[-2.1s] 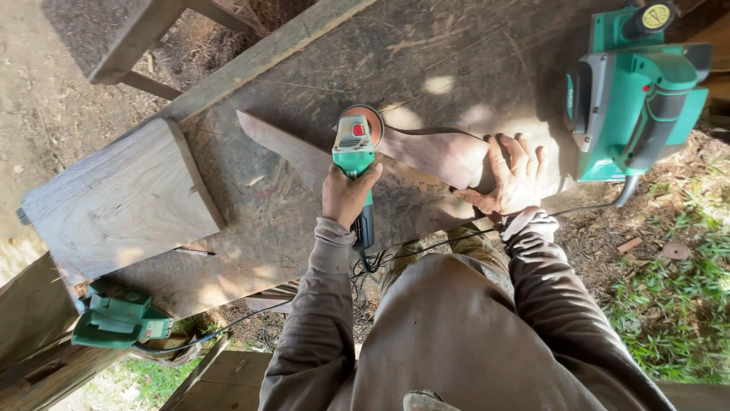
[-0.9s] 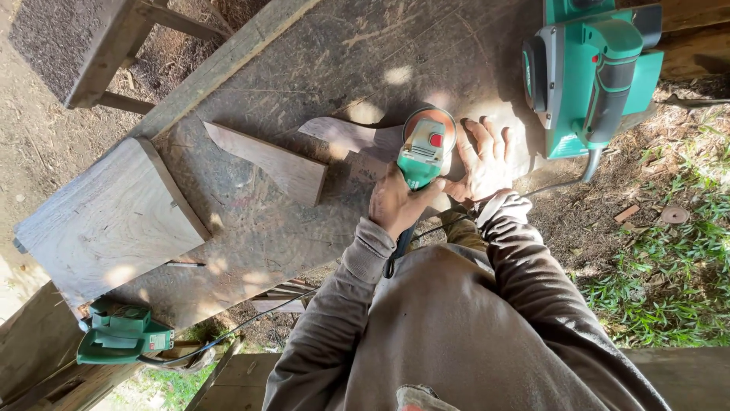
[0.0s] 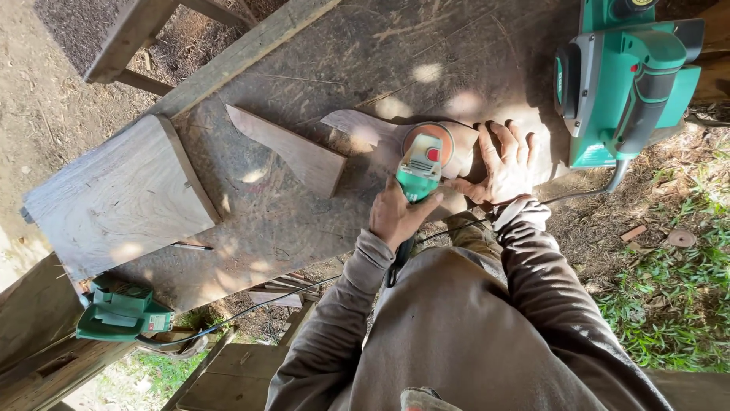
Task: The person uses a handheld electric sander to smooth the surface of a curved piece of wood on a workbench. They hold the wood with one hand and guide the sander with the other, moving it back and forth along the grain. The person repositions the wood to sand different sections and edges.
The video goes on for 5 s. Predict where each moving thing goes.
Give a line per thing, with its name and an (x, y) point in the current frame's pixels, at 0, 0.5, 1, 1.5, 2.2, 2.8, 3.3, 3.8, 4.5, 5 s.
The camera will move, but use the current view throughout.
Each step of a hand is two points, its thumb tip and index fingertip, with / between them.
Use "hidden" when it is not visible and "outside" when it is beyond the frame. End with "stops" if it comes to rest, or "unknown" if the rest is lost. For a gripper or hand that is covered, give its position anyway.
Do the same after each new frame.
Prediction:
green handheld disc sander: (419, 175) (399, 167) (375, 162) (353, 156) (300, 205) (331, 201) (366, 149) (392, 153) (430, 164) (424, 185)
curved wooden piece: (399, 140) (427, 146) (420, 148) (415, 148) (410, 144) (426, 128) (412, 135) (420, 135) (405, 127) (407, 125)
left hand: (439, 197)/(408, 179) (422, 186)/(399, 167) (399, 181)/(386, 169) (375, 168)/(360, 160) (325, 210)/(309, 195) (354, 219)/(340, 201) (386, 165)/(368, 155) (411, 170)/(391, 155) (449, 187)/(422, 170) (442, 206)/(415, 186)
right hand: (445, 185)/(480, 127) (448, 187)/(480, 129) (451, 186)/(480, 131) (452, 188)/(479, 130) (470, 176)/(467, 147) (472, 148)/(489, 113) (446, 183)/(472, 122) stops

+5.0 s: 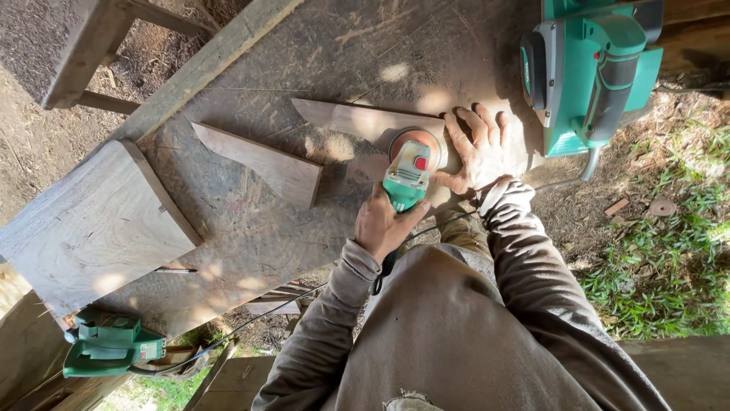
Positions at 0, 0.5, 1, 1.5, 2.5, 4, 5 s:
green handheld disc sander: (406, 185) (402, 187) (407, 179) (409, 158) (353, 147) (380, 154) (413, 169)
curved wooden piece: (382, 127) (380, 127) (379, 128) (379, 129) (393, 139) (403, 138) (384, 133)
left hand: (425, 204)/(398, 186) (422, 208)/(390, 189) (426, 200)/(395, 186) (431, 178)/(404, 161) (378, 162)/(358, 151) (403, 172)/(384, 156) (434, 188)/(407, 175)

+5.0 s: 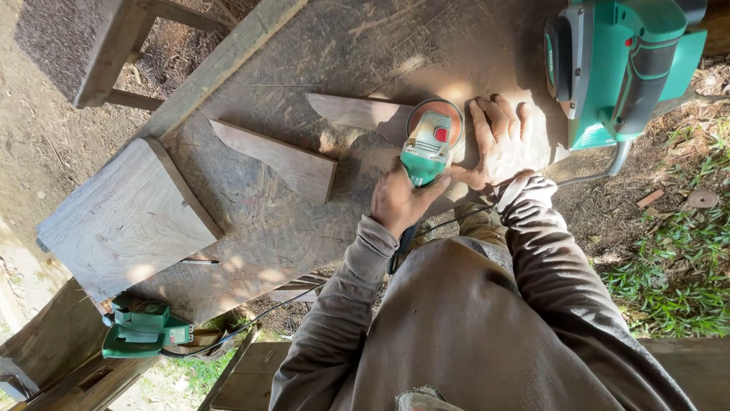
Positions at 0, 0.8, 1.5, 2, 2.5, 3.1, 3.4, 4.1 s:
green handheld disc sander: (424, 159) (405, 168) (430, 158) (391, 148) (362, 141) (329, 136) (329, 137) (383, 148)
curved wooden piece: (394, 121) (395, 117) (391, 119) (412, 126) (408, 129) (408, 129) (409, 129) (416, 129)
left hand: (446, 179)/(418, 166) (429, 186)/(400, 170) (452, 182)/(434, 165) (416, 167)/(399, 151) (387, 155)/(366, 145) (355, 147)/(338, 147) (354, 146)/(337, 147) (407, 164)/(383, 153)
right hand: (446, 173)/(476, 104) (443, 172)/(474, 101) (441, 174)/(479, 102) (442, 173)/(464, 110) stops

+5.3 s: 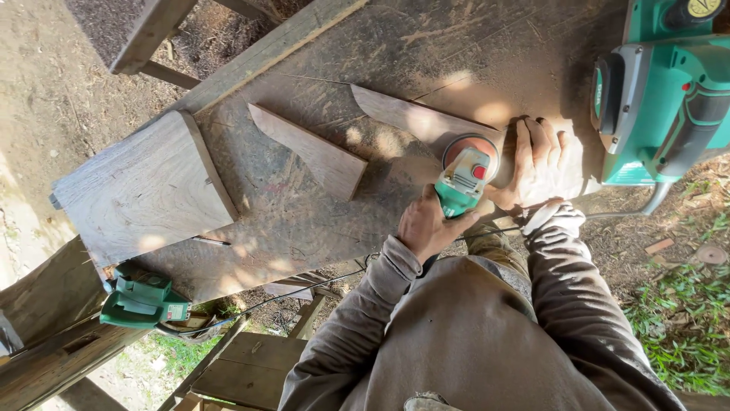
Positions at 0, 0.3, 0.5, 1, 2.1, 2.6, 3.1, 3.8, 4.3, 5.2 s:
green handheld disc sander: (460, 192) (452, 183) (448, 176) (461, 177) (413, 156) (379, 140) (350, 131) (321, 254) (319, 335) (300, 389)
curved wooden piece: (439, 129) (438, 127) (439, 128) (437, 125) (456, 142) (449, 138) (448, 138) (440, 120) (433, 104) (393, 88)
curved wooden piece: (317, 152) (317, 152) (317, 152) (317, 152) (317, 152) (317, 152) (317, 152) (317, 152) (317, 152) (355, 127)
left hand: (477, 216)/(445, 196) (470, 207)/(437, 186) (468, 198)/(440, 181) (480, 202)/(446, 182) (436, 174)/(415, 159) (402, 155)/(381, 149) (374, 142)/(360, 140) (342, 253)/(335, 246) (334, 336)/(327, 327) (310, 385)/(306, 378)
right hand: (476, 179)/(521, 122) (479, 192)/(508, 131) (473, 188)/(513, 129) (478, 189)/(509, 130) (476, 191)/(513, 133) (477, 191)/(513, 134) (475, 189)/(512, 130) (468, 178)/(508, 111) (461, 171)/(481, 113) (408, 151)/(411, 84)

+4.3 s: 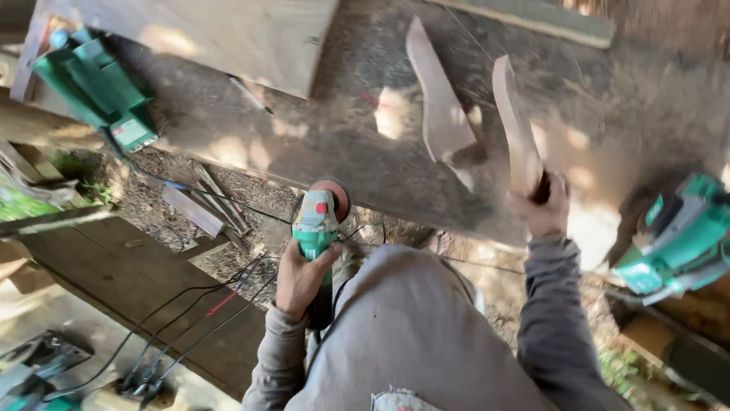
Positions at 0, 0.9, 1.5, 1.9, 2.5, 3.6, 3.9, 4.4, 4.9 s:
green handheld disc sander: (315, 236) (239, 278) (225, 273) (212, 244) (219, 226) (246, 184) (242, 139) (279, 95) (278, 107)
curved wooden piece: (519, 131) (515, 95) (527, 85) stops
curved wooden piece: (440, 100) (476, 95) (451, 64) stops
wide wooden board: (211, 32) (211, 32) (211, 32) (154, 15) outside (167, 46) (165, 88) (259, 105) (259, 118)
left hand: (337, 245)/(323, 234) (261, 278)/(248, 272) (253, 279)/(238, 266) (227, 241)/(223, 240) (239, 227)/(231, 230) (261, 203)/(265, 199) (261, 159)/(269, 139) (301, 121)/(302, 104) (299, 132)/(297, 114)
right hand: (508, 191)/(542, 164) (479, 148)/(536, 103) (346, 17)/(357, 24) outside/(377, 8) (472, 6)/outside (427, 103)/(477, 81) (424, 119)/(471, 104) (420, 122)/(470, 112) (420, 121)/(473, 106)

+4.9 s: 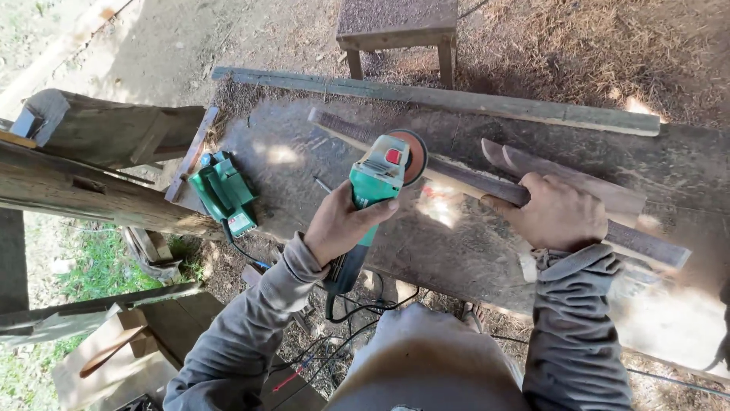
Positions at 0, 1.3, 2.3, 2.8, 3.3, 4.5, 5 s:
green handheld disc sander: (375, 186) (383, 178) (360, 169) (336, 161) (356, 174) (343, 159) (324, 153)
left hand: (392, 205)/(386, 192) (402, 198)/(397, 185) (381, 188)/(372, 178) (357, 178)/(347, 171) (374, 194)/(370, 177) (366, 178)/(345, 169) (347, 169)/(330, 158)
right hand: (483, 205)/(528, 197) (481, 204)/(525, 198) (485, 204)/(531, 197) (489, 206)/(533, 199) (485, 207)/(528, 202) (493, 202)/(538, 200) (496, 205)/(542, 195)

